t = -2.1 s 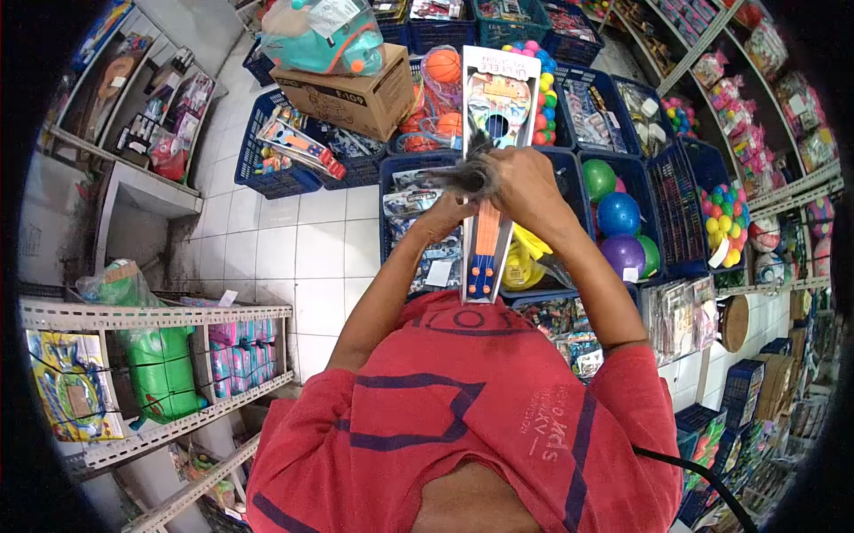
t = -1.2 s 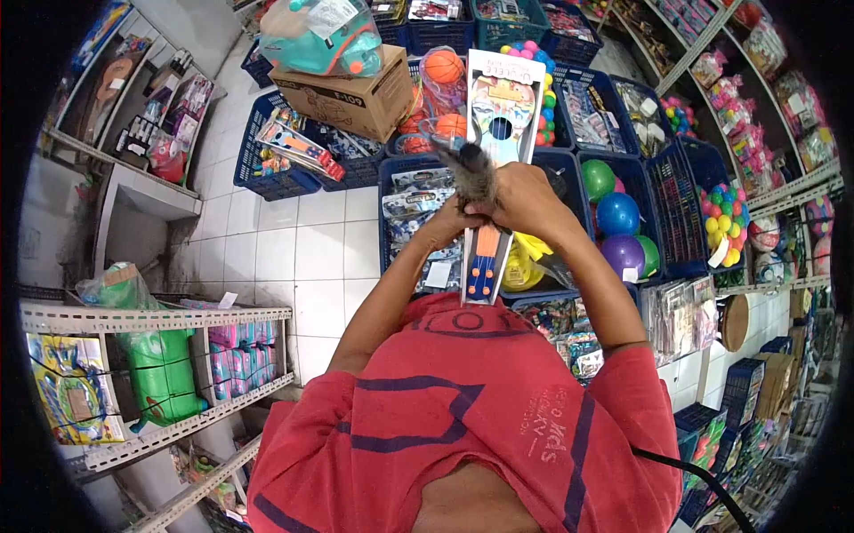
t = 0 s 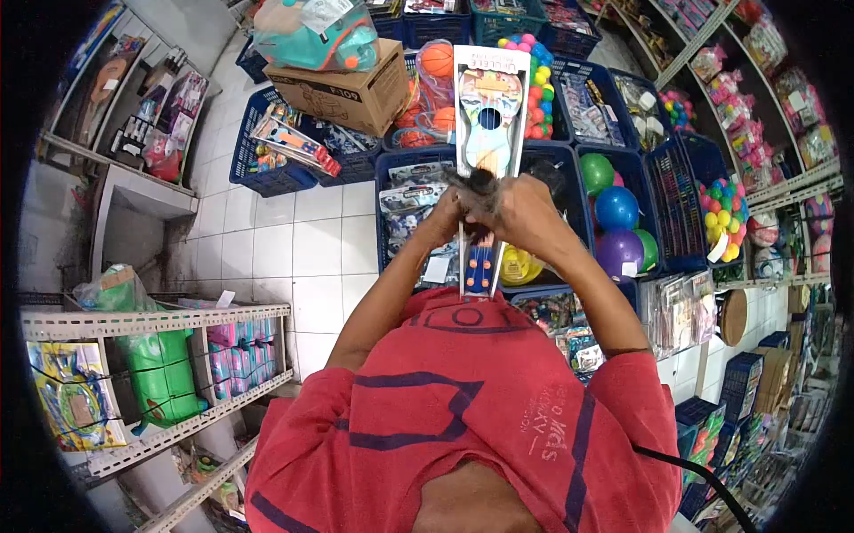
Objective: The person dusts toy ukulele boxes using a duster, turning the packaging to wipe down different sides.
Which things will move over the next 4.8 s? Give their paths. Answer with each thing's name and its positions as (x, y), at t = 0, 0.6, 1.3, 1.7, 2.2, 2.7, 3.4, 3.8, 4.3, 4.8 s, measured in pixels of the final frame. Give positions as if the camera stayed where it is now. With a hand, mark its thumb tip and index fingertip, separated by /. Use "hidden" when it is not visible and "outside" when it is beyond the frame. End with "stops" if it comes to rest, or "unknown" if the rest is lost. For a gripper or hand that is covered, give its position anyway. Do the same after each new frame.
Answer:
boxed toy ukulele: (487, 155) (482, 168) (448, 125) (457, 124) (473, 141) (476, 141) (481, 142) (477, 137) (445, 136) (450, 139)
black and grey feather duster: (479, 200) (470, 247) (491, 250) (518, 209) (501, 112) (471, 125) (475, 120) (503, 124) (481, 207) (465, 173)
left hand: (472, 197)/(481, 194) (481, 221)/(467, 193) (456, 169)/(439, 137) (460, 185)/(445, 144) (478, 209)/(449, 142) (481, 212)/(453, 152) (484, 206)/(455, 152) (469, 195)/(459, 161) (440, 148)/(443, 132) (452, 160)/(442, 133)
right hand: (476, 223)/(493, 202) (472, 261)/(479, 239) (489, 254)/(483, 239) (503, 232)/(500, 210) (508, 154)/(521, 147) (497, 166)/(509, 155) (507, 139)/(510, 131) (525, 142)/(532, 129) (512, 176)/(493, 160) (494, 147)/(487, 132)

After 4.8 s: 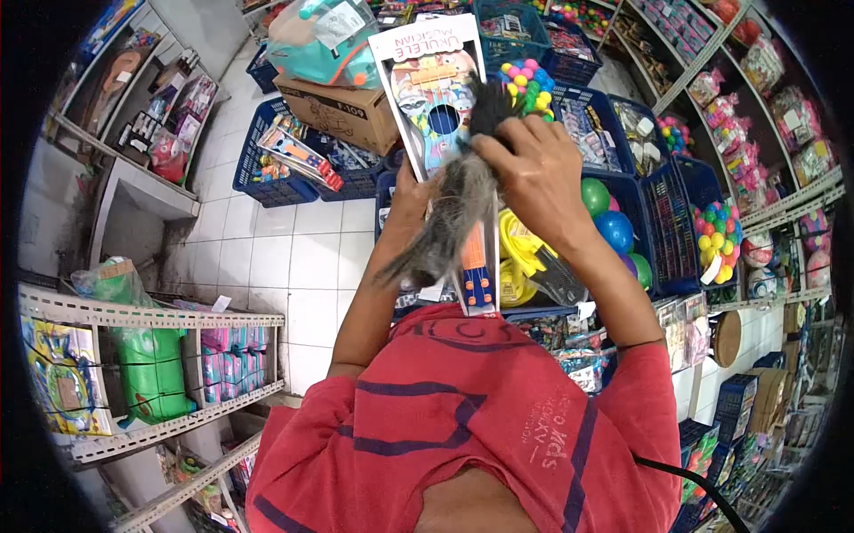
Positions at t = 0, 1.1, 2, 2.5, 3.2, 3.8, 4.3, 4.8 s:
boxed toy ukulele: (451, 157) (458, 161) (473, 173) (490, 184) (499, 197) (520, 221) (506, 236) (472, 213)
black and grey feather duster: (463, 187) (599, 53) (530, 162) (554, 193) (518, 240) (509, 239) (529, 242) (517, 224)
left hand: (452, 177)/(443, 151) (454, 147)/(445, 128) (463, 187)/(452, 162) (481, 257)/(458, 205) (471, 244)/(454, 205) (472, 258)/(467, 217) (446, 258)/(429, 212) (409, 225)/(374, 174)
right hand: (491, 163)/(484, 150) (572, 57)/(547, 38) (505, 177)/(505, 153) (515, 198)/(527, 191) (510, 238)/(501, 217) (517, 231)/(504, 219) (517, 244)/(522, 220) (495, 236)/(512, 204)

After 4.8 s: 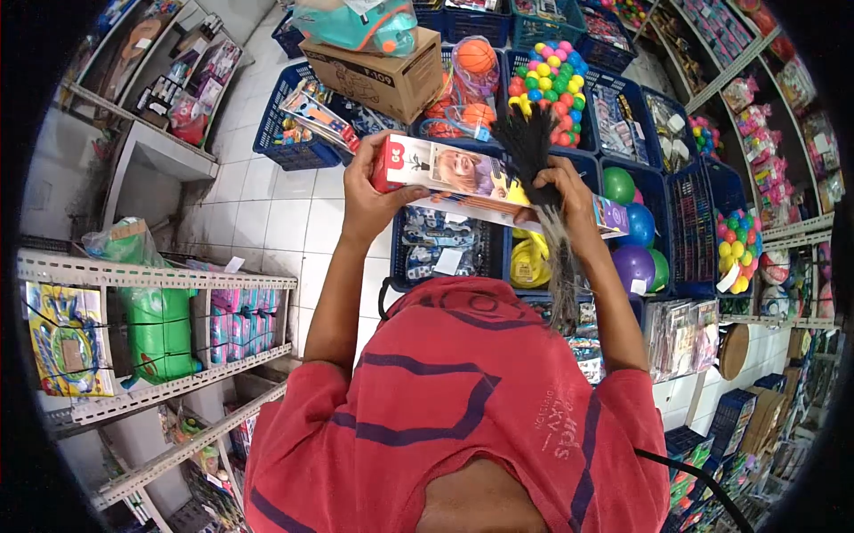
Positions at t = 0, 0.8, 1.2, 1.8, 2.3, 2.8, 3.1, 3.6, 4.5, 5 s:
boxed toy ukulele: (500, 187) (398, 173) (375, 184) (358, 205) (371, 200) (436, 177) (455, 163) (471, 131) (507, 126) (507, 124)
black and grey feather duster: (546, 203) (500, 188) (448, 175) (384, 127) (424, 135) (524, 148) (541, 149) (537, 145) (524, 147) (563, 128)
left hand: (433, 193)/(399, 137) (385, 188)/(359, 133) (380, 184)/(363, 126) (392, 192)/(352, 104) (394, 163)/(351, 89) (426, 153)/(417, 105) (439, 152)/(407, 114) (449, 168)/(395, 137) (497, 201)/(483, 164) (490, 197)/(473, 141)
right hand: (521, 213)/(541, 182) (468, 178)/(483, 191) (408, 169)/(433, 172) (338, 177)/(363, 147) (372, 173)/(387, 149) (483, 149)/(500, 150) (505, 148)/(516, 150) (547, 141)/(525, 145) (525, 135)/(509, 131) (554, 127)/(565, 117)

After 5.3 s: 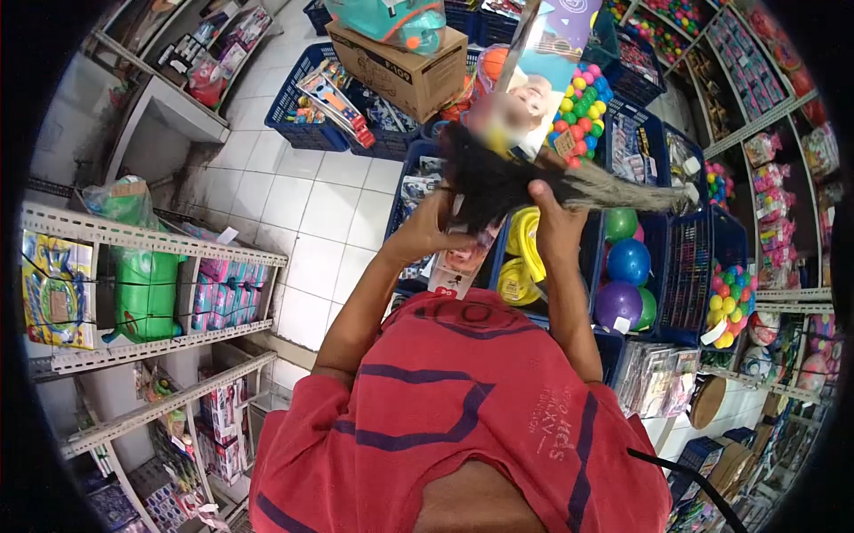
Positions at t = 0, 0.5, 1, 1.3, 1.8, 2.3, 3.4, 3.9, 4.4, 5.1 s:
boxed toy ukulele: (504, 153) (494, 139) (525, 149) (518, 153) (512, 176) (493, 201) (478, 199) (480, 217) (487, 191) (483, 205)
black and grey feather duster: (550, 184) (545, 178) (593, 169) (554, 200) (591, 177) (604, 191) (605, 192) (544, 198) (605, 177) (534, 192)
left hand: (477, 251)/(477, 185) (483, 245)/(483, 189) (482, 247)/(465, 146) (479, 247)/(482, 169) (484, 238)/(481, 167) (491, 237)/(484, 161) (501, 200)/(465, 145) (491, 196)/(424, 118) (473, 187)/(426, 117) (456, 225)/(442, 127)
right hand: (526, 179)/(545, 155) (524, 183)/(549, 139) (575, 167)/(599, 141) (515, 211)/(541, 172) (563, 181)/(589, 152) (579, 187)/(609, 169) (592, 171)/(608, 166) (519, 184)/(532, 162) (585, 156)/(590, 141) (494, 195)/(520, 154)

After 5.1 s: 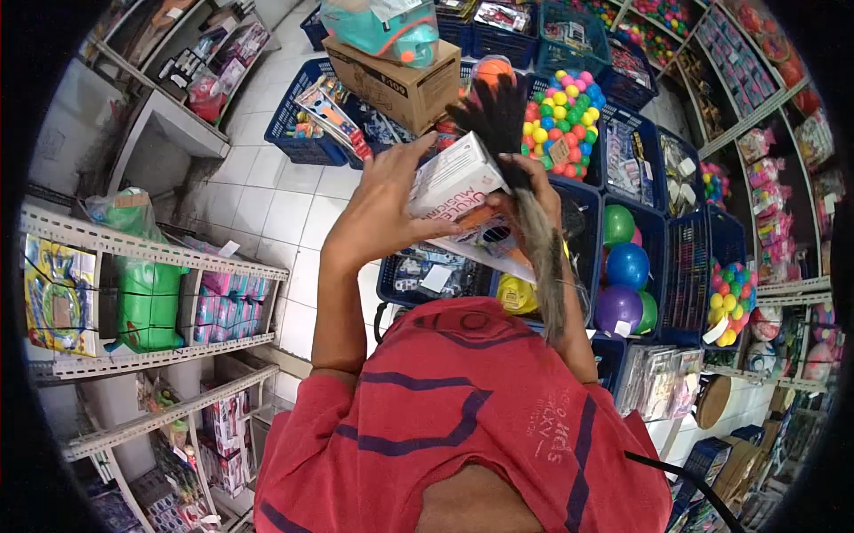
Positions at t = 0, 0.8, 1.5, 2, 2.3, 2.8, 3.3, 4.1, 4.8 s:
boxed toy ukulele: (474, 207) (492, 195) (497, 190) (492, 193) (499, 201) (493, 204) (485, 173) (522, 131) (527, 139)
black and grey feather duster: (523, 193) (505, 227) (512, 226) (545, 193) (538, 191) (509, 210) (470, 250) (528, 225) (519, 210)
left hand: (448, 227)/(432, 134) (443, 202)/(404, 133) (448, 204)/(414, 142) (422, 210)/(393, 170) (416, 223)/(387, 188) (443, 255)/(418, 177) (439, 213)/(401, 164) (455, 221)/(422, 193) (487, 218)/(466, 185)
right hand: (484, 198)/(507, 157) (480, 215)/(479, 189) (492, 199)/(498, 194) (510, 218)/(529, 159) (515, 206)/(526, 162) (488, 221)/(487, 181) (467, 250)/(454, 221) (497, 215)/(510, 189) (500, 206)/(507, 181)

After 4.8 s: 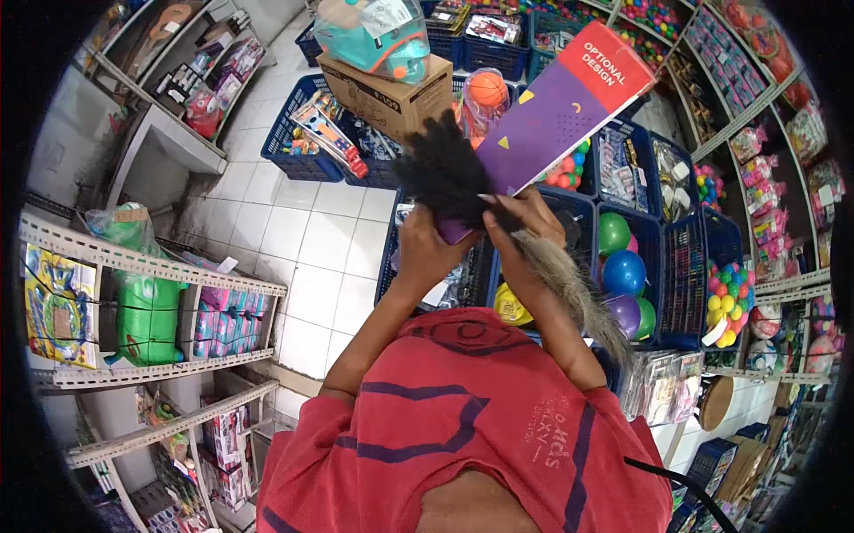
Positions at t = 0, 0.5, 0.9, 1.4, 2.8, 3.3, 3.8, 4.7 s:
boxed toy ukulele: (514, 153) (497, 150) (493, 170) (485, 175) (468, 199) (472, 227) (490, 206) (471, 184)
black and grey feather duster: (504, 224) (524, 227) (545, 204) (536, 226) (583, 194) (555, 158) (549, 134) (521, 103)
left hand: (477, 232)/(455, 201) (473, 225)/(446, 195) (478, 225)/(453, 192) (484, 224)/(453, 194) (473, 229)/(446, 173) (462, 232)/(469, 194) (461, 186)/(469, 158) (406, 69)/(447, 62)
right hand: (486, 221)/(492, 196) (499, 222)/(504, 197) (531, 198)/(534, 176) (516, 213)/(521, 192) (594, 183)/(592, 171) (583, 181)/(526, 144) (545, 140)/(526, 113) (485, 83)/(499, 53)

